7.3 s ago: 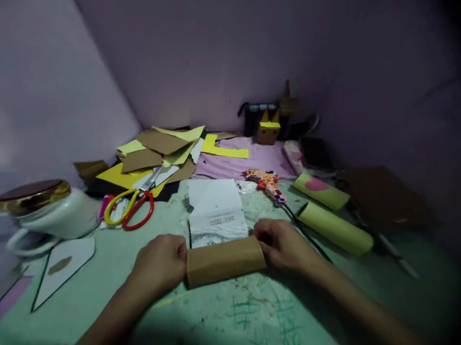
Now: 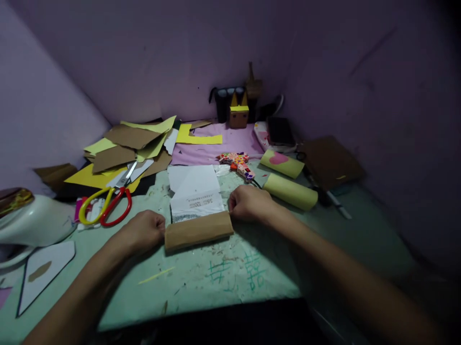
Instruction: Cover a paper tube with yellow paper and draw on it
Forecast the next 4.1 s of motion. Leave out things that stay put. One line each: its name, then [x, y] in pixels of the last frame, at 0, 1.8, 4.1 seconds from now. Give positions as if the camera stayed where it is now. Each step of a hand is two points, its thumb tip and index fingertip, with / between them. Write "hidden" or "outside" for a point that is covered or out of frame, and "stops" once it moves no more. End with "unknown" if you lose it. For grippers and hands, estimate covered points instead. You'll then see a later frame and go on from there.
partly rolled printed cardboard sheet: [197, 211] [202, 221] [210, 197]
left hand: [160, 236]/[158, 238] [175, 237]/[186, 225] [217, 215]/[213, 213]
right hand: [232, 215]/[231, 213] [218, 227]/[209, 212] [213, 221]/[211, 230]

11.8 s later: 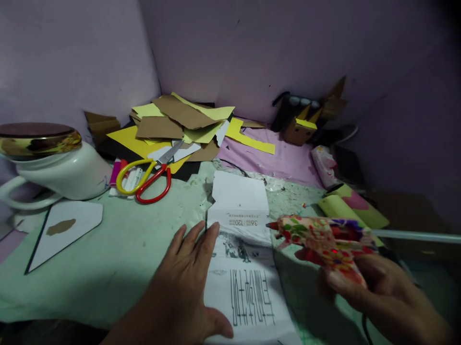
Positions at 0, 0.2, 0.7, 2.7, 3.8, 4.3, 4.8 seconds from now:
partly rolled printed cardboard sheet: [242, 259] [243, 259] [240, 270] [242, 271] [241, 270] [236, 269] [239, 265]
floral hot glue gun: [328, 242] [339, 246] [263, 251] [258, 255] hidden hidden [293, 260]
left hand: [230, 324]/[218, 224] [228, 330]/[221, 222] [232, 329]/[215, 220] [220, 321]/[211, 223] [220, 318]/[212, 221] [219, 315]/[212, 222] [214, 308]/[213, 222]
right hand: [321, 273]/[324, 285] [331, 273]/[334, 284] [270, 276]/[253, 258] [268, 280]/[247, 266] unknown

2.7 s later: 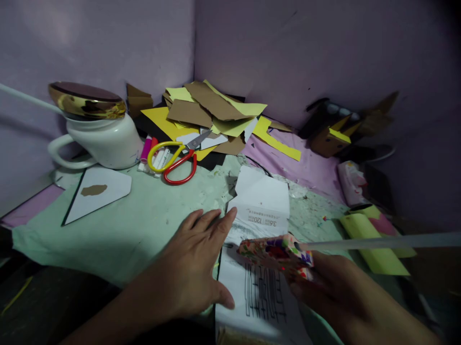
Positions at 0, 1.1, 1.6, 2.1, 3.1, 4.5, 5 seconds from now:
partly rolled printed cardboard sheet: [259, 266] [259, 265] [253, 263] [256, 260] [255, 260] [259, 258] [259, 257]
floral hot glue gun: [279, 254] hidden hidden [315, 267] [304, 266] [330, 275] [333, 239]
left hand: [230, 307]/[233, 214] [231, 305]/[235, 213] [230, 301]/[234, 214] [225, 295]/[234, 214] [227, 297]/[232, 214] [224, 289]/[237, 214] [222, 285]/[238, 213]

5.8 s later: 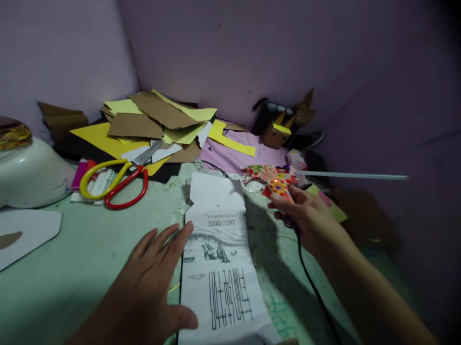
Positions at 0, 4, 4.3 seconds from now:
floral hot glue gun: [274, 179] [246, 165] [246, 165]

